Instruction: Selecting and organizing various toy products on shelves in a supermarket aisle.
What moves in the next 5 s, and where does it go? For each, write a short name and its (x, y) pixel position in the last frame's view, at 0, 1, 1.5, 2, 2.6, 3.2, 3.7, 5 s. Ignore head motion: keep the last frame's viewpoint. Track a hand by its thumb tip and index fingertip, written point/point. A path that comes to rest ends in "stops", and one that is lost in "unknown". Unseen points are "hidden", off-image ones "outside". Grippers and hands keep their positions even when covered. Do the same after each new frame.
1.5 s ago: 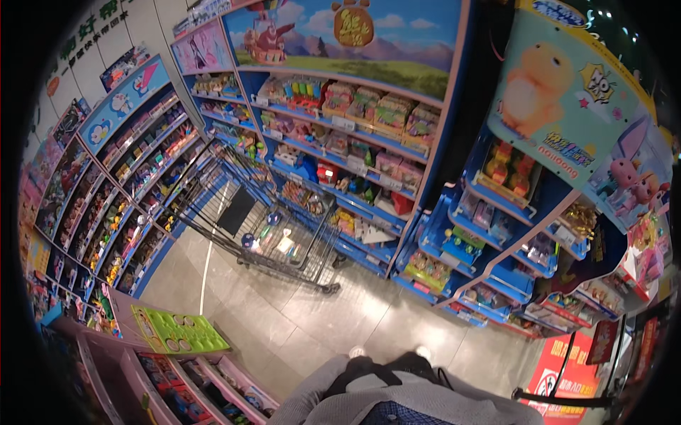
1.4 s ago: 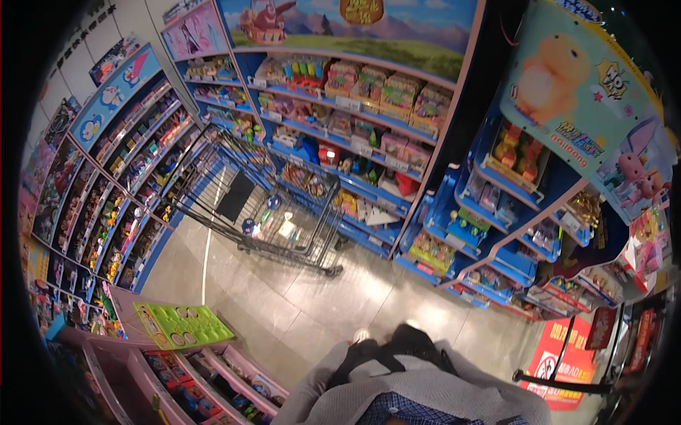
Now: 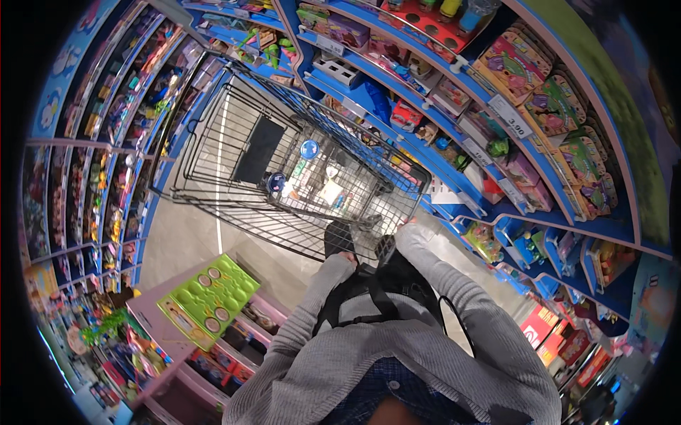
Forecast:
black wire shopping cart: (298, 170) (307, 163) (301, 162) (300, 174) (280, 162) (283, 182) (299, 219) (381, 255)
left hand: (352, 263)/(348, 264) (311, 197)/(309, 200) (322, 214)/(319, 215) (336, 227)/(336, 227) outside outside outside (423, 365)/(429, 356)
right hand: (392, 230)/(399, 225) (428, 283)/(430, 282) (364, 324)/(364, 324) (402, 278)/(403, 276) (393, 246)/(402, 238) (380, 268)/(385, 264) (364, 298)/(367, 297) (425, 330)/(428, 323)

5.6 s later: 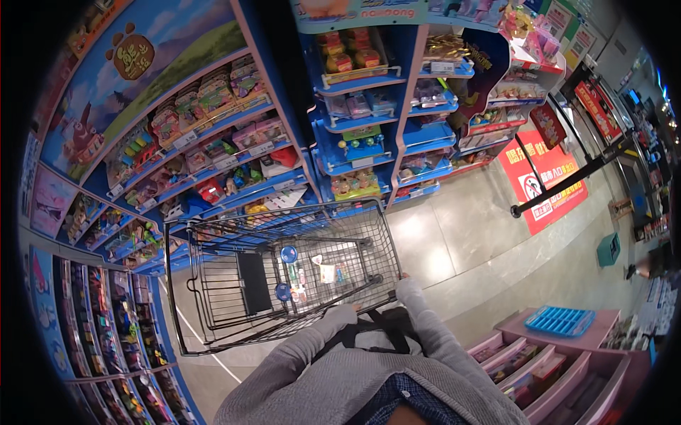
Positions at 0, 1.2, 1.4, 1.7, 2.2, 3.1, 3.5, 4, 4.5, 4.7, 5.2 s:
black wire shopping cart: (285, 274) (361, 250) (371, 242) (391, 241) (424, 239) (404, 248) (435, 220) (443, 204) stops
left hand: (356, 319)/(360, 306) (426, 287)/(424, 281) (434, 286)/(430, 278) (448, 282)/(442, 274) (469, 272)/(465, 267) (451, 286)/(450, 281) (479, 248)/(475, 249) (517, 153)/(517, 156) (497, 102)/(500, 110) (473, 129)/(467, 127) (441, 194)/(434, 195)
right hand: (401, 285)/(402, 280) (460, 255)/(470, 256) (466, 252)/(474, 254) (475, 248)/(482, 247) (513, 301)/(512, 301) (540, 247)/(538, 248) (533, 236)/(532, 238) (537, 174)/(534, 175) (536, 100)/(534, 103) (539, 84)/(538, 86) (539, 76)/(537, 78)

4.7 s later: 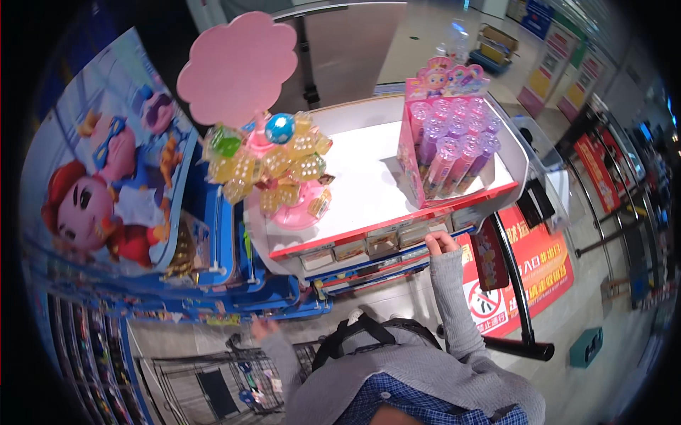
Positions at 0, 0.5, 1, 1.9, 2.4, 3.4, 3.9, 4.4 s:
pink candy wand tube: (439, 165) (439, 165) (439, 165) (439, 165) (443, 157) (354, 300) (272, 358) (281, 381)
left hand: (272, 322)/(264, 319) (279, 351)/(269, 352) (292, 350)/(286, 353) (294, 351)/(289, 352) (293, 346)/(287, 345) (306, 319)/(305, 307) (290, 349)/(290, 356) (276, 383)/(288, 380)
right hand: (429, 239)/(427, 243) (420, 233)/(419, 233) (451, 212)/(450, 211) (454, 179)/(474, 161) (436, 158)/(461, 135) (342, 305)/(341, 286) (347, 318)/(337, 298) (361, 321)/(356, 314)

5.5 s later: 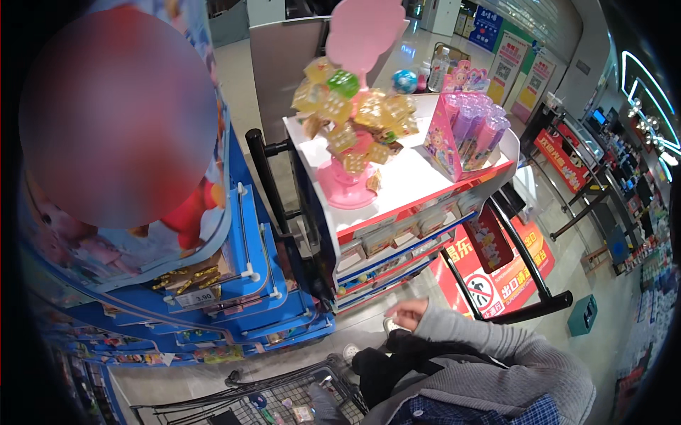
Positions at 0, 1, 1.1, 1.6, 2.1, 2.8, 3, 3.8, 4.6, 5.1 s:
pink candy wand tube: (482, 140) (482, 140) (482, 140) (482, 140) (482, 140) (482, 140) (482, 140) (482, 140) (476, 133) (503, 153)
left hand: (320, 382)/(323, 381) (466, 357)/(466, 362) (443, 375)/(443, 380) (379, 405)/(377, 408) (349, 414)/(347, 416) (331, 420)/(326, 422) (329, 416)/(323, 418) (317, 381)/(312, 380) (269, 390)/(267, 391) (354, 318)/(346, 312)
right hand: (399, 322)/(391, 317) (622, 212)/(621, 206) (623, 219)/(622, 212) (612, 196)/(607, 188) (611, 183)/(605, 172) (610, 171)/(600, 161) (607, 169)/(596, 158) (507, 138)/(510, 133) (471, 130)/(486, 119) (488, 159)/(501, 138)

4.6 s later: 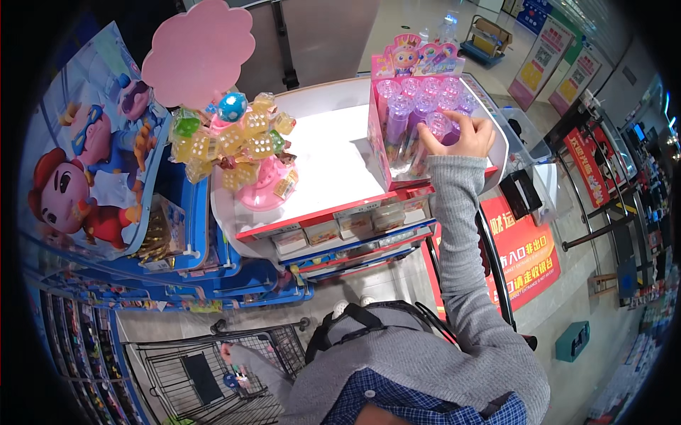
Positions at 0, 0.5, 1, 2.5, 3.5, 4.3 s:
pink candy wand tube: (434, 133) (416, 185) (313, 291) (333, 337) (273, 349) (265, 353)
purple candy wand tube: (452, 139) (452, 139) (452, 139) (335, 300) (275, 359) (273, 363)
left hand: (222, 342)/(220, 342) (254, 308)/(248, 302) (343, 302)/(334, 294) (367, 337)/(357, 311) (281, 344)/(287, 342) (287, 351)/(291, 348)
right hand: (431, 127)/(456, 115) (389, 190)/(423, 159) (397, 190)/(423, 164) (349, 301)/(341, 286) (292, 342)/(291, 338) (346, 334)/(345, 329)

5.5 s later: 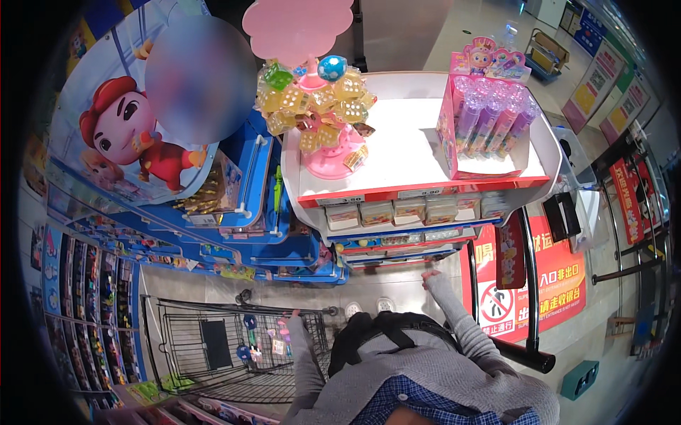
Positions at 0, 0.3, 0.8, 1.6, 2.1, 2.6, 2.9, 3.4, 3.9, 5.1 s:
yellow dice lollipop: (352, 112) (352, 112) (377, 101) (322, 251) (310, 296) (320, 302) (323, 301) (313, 293) (310, 297) (319, 300)
yellow dice lollipop: (364, 100) (364, 100) (364, 100) (364, 100) (364, 100) (385, 67) (422, 98) (310, 289) (308, 299) (308, 294)
yellow dice lollipop: (328, 136) (328, 136) (328, 136) (328, 136) (328, 136) (328, 136) (328, 136) (328, 136) (326, 136) (305, 289)
left hand: (290, 320)/(288, 321) (298, 319)/(292, 321) (308, 313)/(295, 316) (288, 300)/(275, 277) (307, 308)/(298, 286) (318, 314)/(311, 292) (320, 310)/(315, 289) (304, 303)/(309, 279) (296, 308)/(304, 292) (305, 308)/(303, 292)
right hand: (427, 283)/(427, 283) (403, 249)/(398, 247) (349, 120)/(383, 95) (289, 278)/(298, 254) (365, 116)/(391, 82) (372, 79)/(388, 61) (417, 113)/(426, 88) (307, 305)/(317, 279) (330, 161)/(340, 130) (311, 295)/(313, 278)

